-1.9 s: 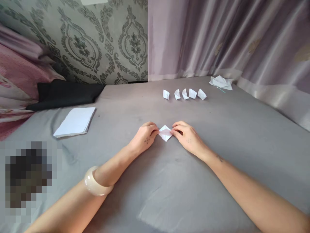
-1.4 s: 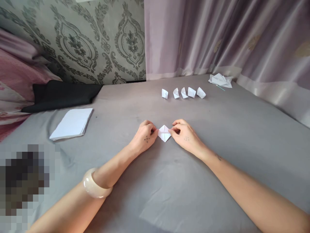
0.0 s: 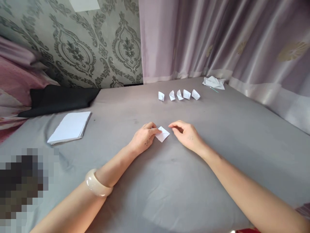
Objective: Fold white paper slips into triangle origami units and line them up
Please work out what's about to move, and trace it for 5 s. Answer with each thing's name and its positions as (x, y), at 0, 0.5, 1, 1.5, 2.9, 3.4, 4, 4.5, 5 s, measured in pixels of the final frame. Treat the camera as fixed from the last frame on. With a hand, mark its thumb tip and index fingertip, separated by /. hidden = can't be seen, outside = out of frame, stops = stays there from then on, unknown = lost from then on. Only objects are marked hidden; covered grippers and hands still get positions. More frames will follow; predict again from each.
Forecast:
left hand: (155, 132)/(162, 134) (154, 131)/(153, 127) (149, 131)/(152, 127) (152, 124)/(152, 125) (155, 134)/(156, 136) (154, 130)/(153, 133) (153, 130)/(151, 133) (153, 131)/(162, 130) (153, 131)/(162, 132)
right hand: (173, 128)/(168, 128) (160, 140)/(157, 133) (159, 132)/(158, 129) (164, 130)/(164, 130) (164, 134)/(162, 135) (166, 130)/(166, 134) (165, 129)/(169, 136) (163, 129)/(169, 134) (169, 128)/(165, 130)

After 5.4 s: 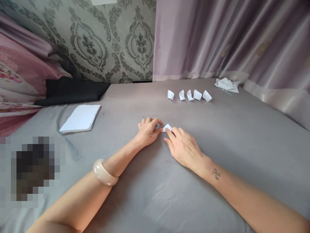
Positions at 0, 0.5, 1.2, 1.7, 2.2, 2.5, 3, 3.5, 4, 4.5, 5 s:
white folded origami paper: (167, 128) (167, 128) (170, 128) (169, 128) (171, 123) (170, 122) (171, 124) (170, 123) (169, 126) (172, 126) (173, 129)
left hand: (161, 129)/(161, 124) (164, 129)/(163, 128) (163, 129)/(166, 127) (167, 132)/(167, 131) (170, 126)/(168, 127) (171, 128)/(167, 126) (171, 130)/(167, 131) (170, 129)/(167, 129) (167, 129)/(166, 129) (170, 130)/(167, 130) (168, 123)/(172, 128)
right hand: (166, 139)/(165, 131) (169, 138)/(165, 131) (171, 131)/(172, 130) (173, 129)/(172, 127) (183, 120)/(181, 116) (178, 126)/(176, 127) (176, 127)/(177, 129) (178, 128)/(171, 125) (178, 130)/(168, 125) (176, 127)/(174, 127) (175, 126)/(174, 129)

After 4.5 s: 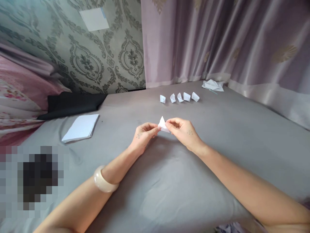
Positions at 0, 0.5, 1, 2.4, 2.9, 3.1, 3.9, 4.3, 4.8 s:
white folded origami paper: (163, 125) (163, 127) (164, 128) (162, 128) (161, 129) (161, 130) (162, 130) (159, 131) (158, 132)
left hand: (161, 128)/(159, 129) (158, 122)/(163, 127) (160, 128)/(161, 131) (162, 126)/(163, 126) (162, 124)/(160, 128) (162, 124)/(161, 129) (162, 125)/(160, 129) (161, 124)/(158, 130) (158, 127)/(157, 134)
right hand: (166, 125)/(165, 126) (165, 124)/(164, 127) (166, 127)/(164, 129) (163, 127)/(163, 123) (161, 127)/(162, 132) (161, 127)/(161, 132) (157, 133)/(160, 136) (160, 130)/(161, 135) (161, 133)/(157, 134)

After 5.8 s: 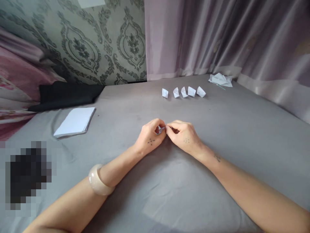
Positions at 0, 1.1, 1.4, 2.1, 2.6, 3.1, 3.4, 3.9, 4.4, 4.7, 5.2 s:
left hand: (163, 130)/(164, 129) (163, 134)/(165, 132) (159, 133)/(162, 131) (156, 136)/(159, 137) (159, 133)/(160, 131) (163, 129)/(158, 126) (162, 128)/(158, 116) (159, 117)/(158, 120) (163, 124)/(161, 132) (162, 121)/(159, 131) (160, 121)/(153, 134)
right hand: (168, 127)/(165, 132) (169, 130)/(164, 129) (171, 130)/(165, 128) (174, 131)/(171, 135) (167, 134)/(166, 133) (166, 130)/(168, 132) (165, 128)/(165, 122) (165, 127)/(166, 128) (161, 132)/(162, 138) (161, 132)/(159, 136) (159, 134)/(158, 137)

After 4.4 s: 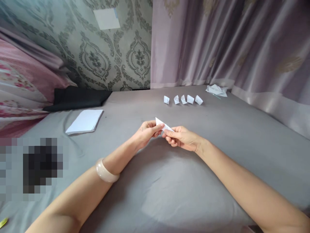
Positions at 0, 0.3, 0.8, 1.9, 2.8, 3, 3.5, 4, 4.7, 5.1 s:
white folded origami paper: (164, 126) (164, 127) (163, 127) (162, 128) (166, 127) (164, 128) (165, 133) (165, 133) (167, 134) (167, 136)
left hand: (166, 124)/(163, 131) (164, 121)/(161, 131) (163, 121)/(157, 132) (166, 124)/(161, 133) (164, 121)/(164, 124) (164, 122)/(164, 122) (166, 128)/(167, 127) (162, 131)/(162, 136) (165, 133)/(165, 137) (166, 133)/(165, 138)
right hand: (163, 131)/(164, 137) (163, 130)/(162, 135) (162, 132)/(161, 136) (162, 131)/(162, 140) (166, 131)/(164, 135) (167, 129)/(164, 136) (168, 131)/(166, 136) (167, 130)/(167, 138) (170, 127)/(166, 130) (170, 127)/(165, 130)

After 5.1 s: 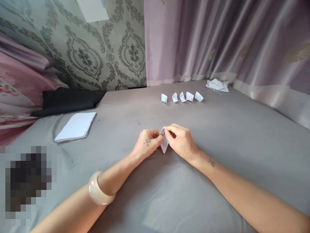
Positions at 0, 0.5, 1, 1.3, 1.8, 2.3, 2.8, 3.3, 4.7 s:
white folded origami paper: (164, 140) (164, 136) (163, 135) (156, 128) (157, 129) (156, 132) (158, 132) (159, 132) (148, 126)
left hand: (163, 137)/(163, 142) (162, 135)/(163, 141) (160, 135)/(160, 139) (153, 131)/(155, 133) (154, 132)/(156, 132) (154, 132)/(157, 127) (155, 132)/(157, 128) (156, 132)/(159, 129) (146, 118)/(148, 123)
right hand: (168, 130)/(162, 133) (165, 133)/(164, 138) (165, 135)/(163, 133) (167, 139)/(161, 133) (165, 138)/(162, 141) (162, 141)/(162, 143) (163, 136)/(161, 140) (162, 135)/(162, 137) (150, 134)/(151, 137)

